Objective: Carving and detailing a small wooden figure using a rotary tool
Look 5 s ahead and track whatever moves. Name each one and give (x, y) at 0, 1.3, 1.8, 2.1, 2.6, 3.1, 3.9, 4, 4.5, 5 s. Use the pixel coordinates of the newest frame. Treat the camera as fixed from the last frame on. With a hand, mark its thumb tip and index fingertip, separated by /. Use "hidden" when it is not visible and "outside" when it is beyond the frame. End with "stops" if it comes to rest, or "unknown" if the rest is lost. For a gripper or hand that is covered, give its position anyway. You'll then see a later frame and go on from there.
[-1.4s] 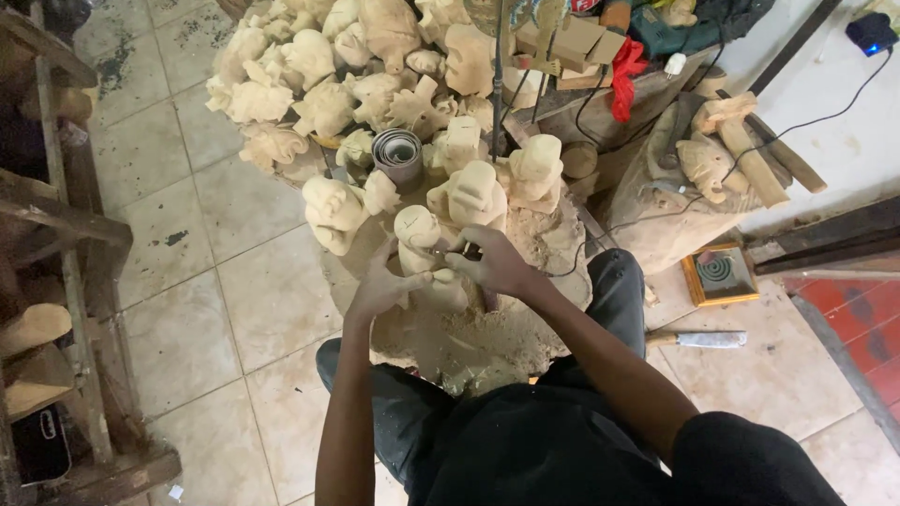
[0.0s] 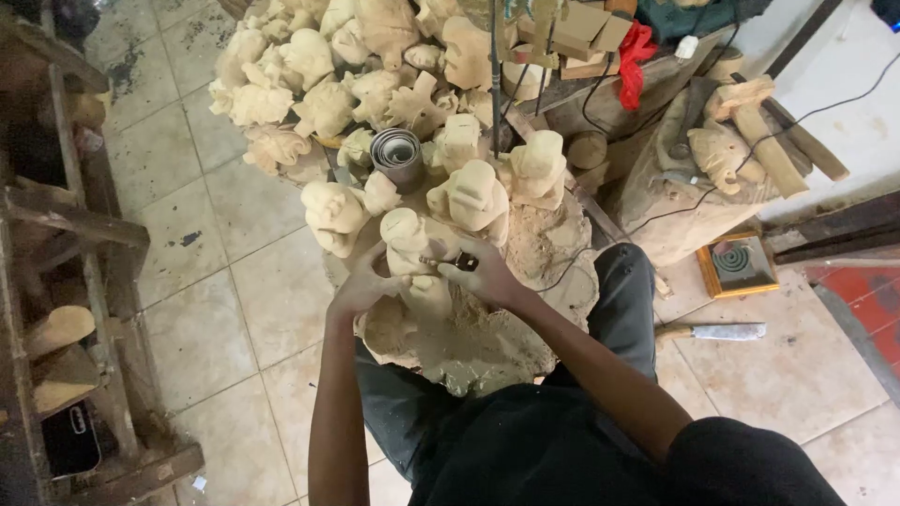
black corded rotary tool: (468, 261) (469, 264) (473, 268) (473, 265) (473, 265) (488, 259) (467, 261) (467, 261) (460, 256) (483, 259)
left hand: (414, 284)/(403, 234) (416, 280)/(403, 234) (422, 279)/(405, 234) (425, 280)/(406, 232) (425, 280)/(408, 230) (421, 279)/(404, 233) (423, 280)/(405, 232) (418, 279)/(400, 230) (420, 283)/(400, 232) (430, 274)/(401, 228)
right hand: (440, 269)/(445, 255) (436, 263)/(440, 256) (439, 266)/(447, 260) (438, 268)/(444, 262) (441, 267)/(445, 262) (455, 259)/(460, 254) (433, 261)/(437, 258) (432, 261)/(438, 258) (427, 258)/(432, 253) (455, 260)/(460, 259)

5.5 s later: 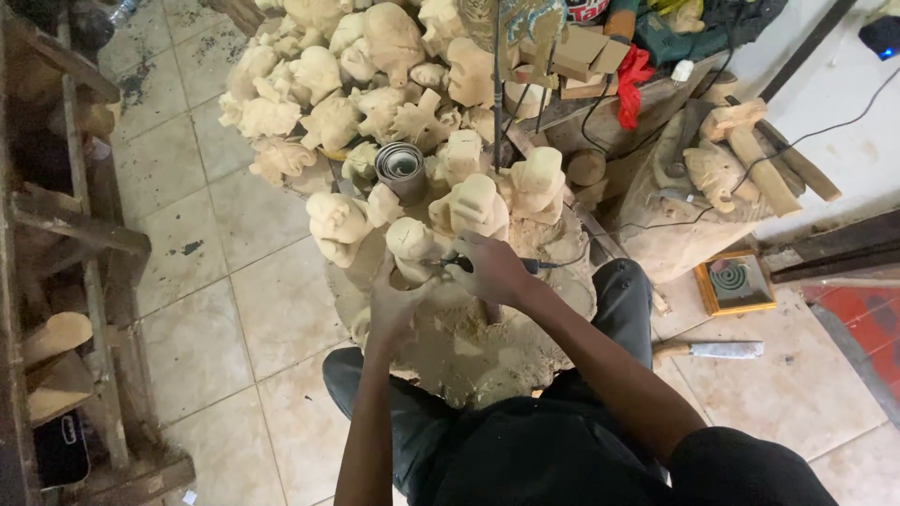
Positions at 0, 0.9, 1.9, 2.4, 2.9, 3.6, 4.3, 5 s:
small carved wooden figure: (423, 267) (415, 266) (415, 266) (418, 266) (413, 264) (412, 263) stops
black corded rotary tool: (481, 263) (468, 257) (466, 247) (465, 246) (468, 245) (464, 249) (485, 244) (460, 248)
left hand: (435, 287)/(396, 248) (427, 283)/(390, 253) (435, 279)/(392, 246) (429, 282)/(392, 248) (429, 276)/(390, 241) (434, 280)/(394, 249) (426, 273)/(388, 236) (415, 274)/(390, 232)
right hand: (451, 268)/(453, 259) (436, 264)/(436, 259) (433, 263)/(431, 257) (431, 264)/(431, 259) (438, 258)/(436, 255) (426, 260)/(434, 256) (454, 253)/(456, 249) (424, 258)/(422, 249)

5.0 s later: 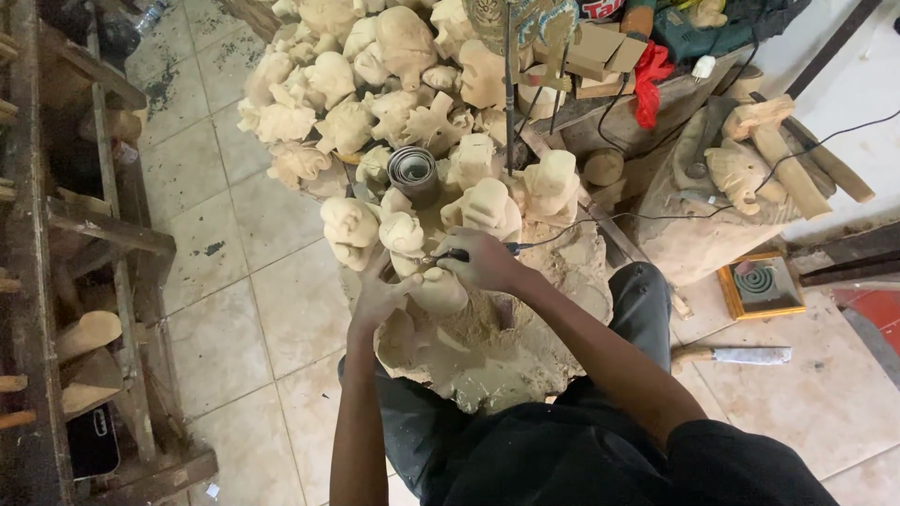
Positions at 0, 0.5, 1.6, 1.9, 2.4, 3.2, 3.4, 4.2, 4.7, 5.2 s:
small carved wooden figure: (419, 264) (416, 265) (420, 266) (420, 267) (419, 266) (432, 274) (429, 273) (443, 271) (447, 275) (448, 278)
black corded rotary tool: (472, 253) (474, 251) (476, 256) (476, 256) (478, 254) (488, 261) (488, 262) (480, 251) (483, 251) (488, 255)
left hand: (427, 278)/(403, 237) (419, 276)/(398, 238) (427, 277)/(402, 236) (425, 280)/(403, 239) (422, 278)/(400, 240) (448, 292)/(415, 256) (442, 286)/(400, 238) (450, 284)/(414, 242) (455, 285)/(418, 246) (457, 289)/(420, 248)
right hand: (436, 263)/(434, 253) (443, 259)/(445, 255) (441, 265)/(441, 260) (444, 269)/(444, 263) (447, 260)/(446, 259) (464, 261)/(462, 255) (466, 262)/(464, 255) (454, 250)/(454, 228) (458, 249)/(454, 225) (459, 255)/(457, 229)

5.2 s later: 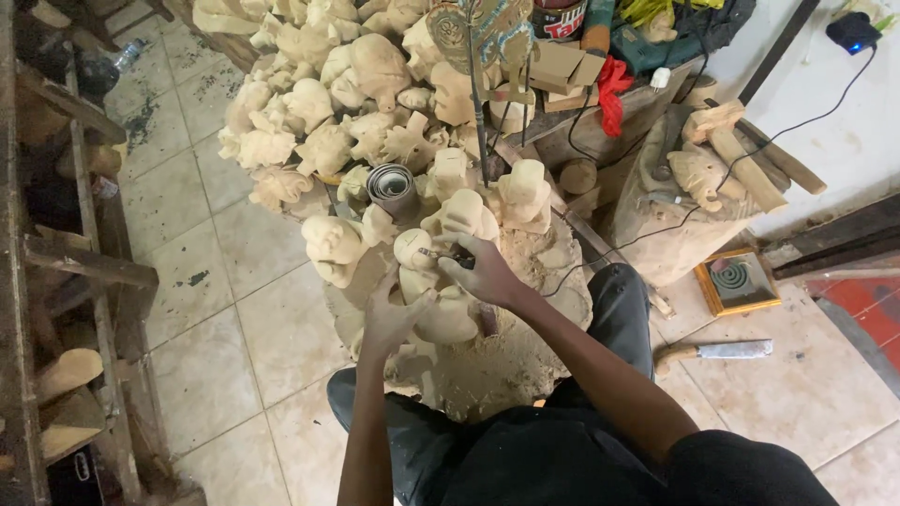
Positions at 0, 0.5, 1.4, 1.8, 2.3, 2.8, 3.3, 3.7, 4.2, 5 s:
small carved wooden figure: (427, 284) (432, 282) (431, 293) (431, 297) (426, 300) (421, 303) (418, 300) (418, 298) stops
black corded rotary tool: (464, 259) (470, 259) (473, 258) (473, 260) (475, 260) (478, 259) (478, 256) (479, 256) (486, 256) (491, 259)
left hand: (437, 293)/(400, 257) (439, 292)/(403, 256) (444, 303)/(412, 259) (449, 308)/(416, 260) (438, 311)/(408, 267) (439, 318)/(407, 268) (435, 321)/(410, 267) (430, 319)/(413, 264) (435, 317)/(422, 262) (430, 312)/(423, 258)
right hand: (436, 259)/(433, 235) (443, 258)/(443, 242) (446, 262)/(441, 235) (451, 269)/(441, 242) (452, 270)/(441, 246) (455, 273)/(444, 257) (456, 273)/(447, 259) (459, 273)/(454, 262) (461, 277)/(464, 270) (459, 278)/(483, 277)

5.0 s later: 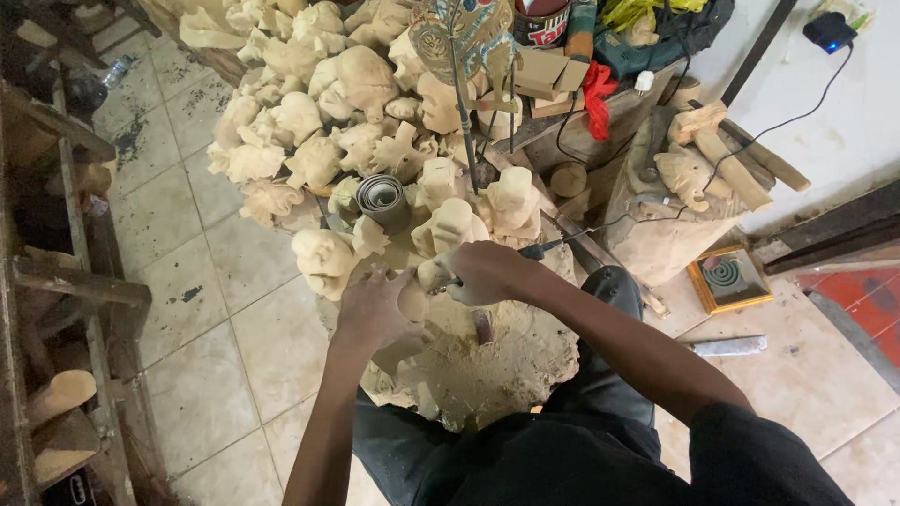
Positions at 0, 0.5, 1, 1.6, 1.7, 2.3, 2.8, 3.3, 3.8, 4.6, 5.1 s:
black corded rotary tool: (482, 268) (484, 270) (477, 260) (468, 260) (468, 259) (465, 265) (467, 270) (469, 272) (470, 275) (470, 281) (461, 279)
left hand: (423, 324)/(415, 270) (424, 327)/(415, 270) (432, 313)/(406, 262) (435, 307)/(404, 264) (436, 309)/(405, 262) (424, 328)/(398, 276) (429, 330)/(398, 277) (432, 328)/(397, 278) (433, 324)/(396, 272) (415, 327)/(386, 267) (427, 309)/(383, 267)
right hand: (452, 288)/(475, 287) (455, 288)/(470, 293) (448, 266)/(440, 232) (443, 269)/(433, 239) (443, 270)/(433, 240) (438, 273)/(425, 245) (444, 280)/(426, 253) (444, 286)/(428, 256) (441, 289)/(432, 262) (437, 293)/(428, 255) (429, 282)/(437, 275)

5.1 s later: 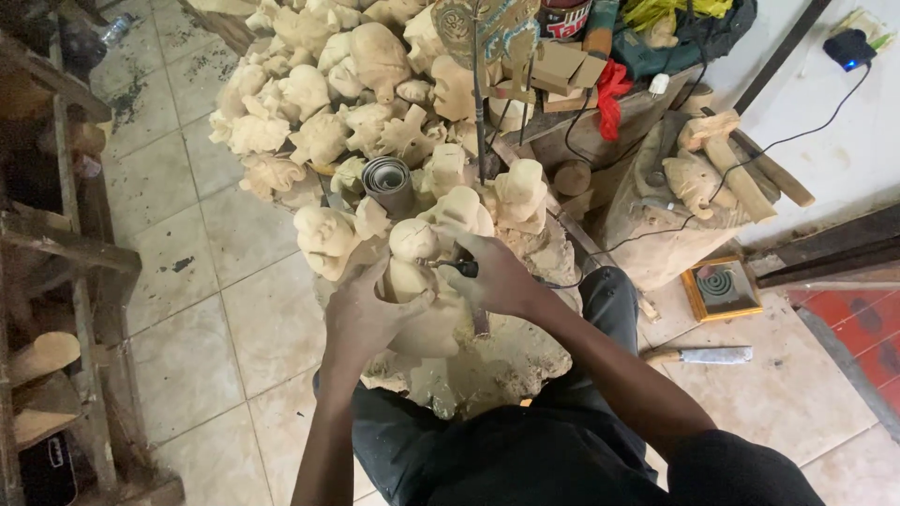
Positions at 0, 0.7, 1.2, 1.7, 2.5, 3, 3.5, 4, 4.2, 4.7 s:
right hand: (437, 268)/(444, 262) (437, 272)/(434, 231) (438, 269)/(433, 237) (436, 272)/(438, 234) (434, 272)/(440, 250) (440, 256)/(452, 247) (436, 265)/(438, 245) (438, 265)/(434, 245) (438, 272)/(435, 223) (435, 277)/(446, 258)

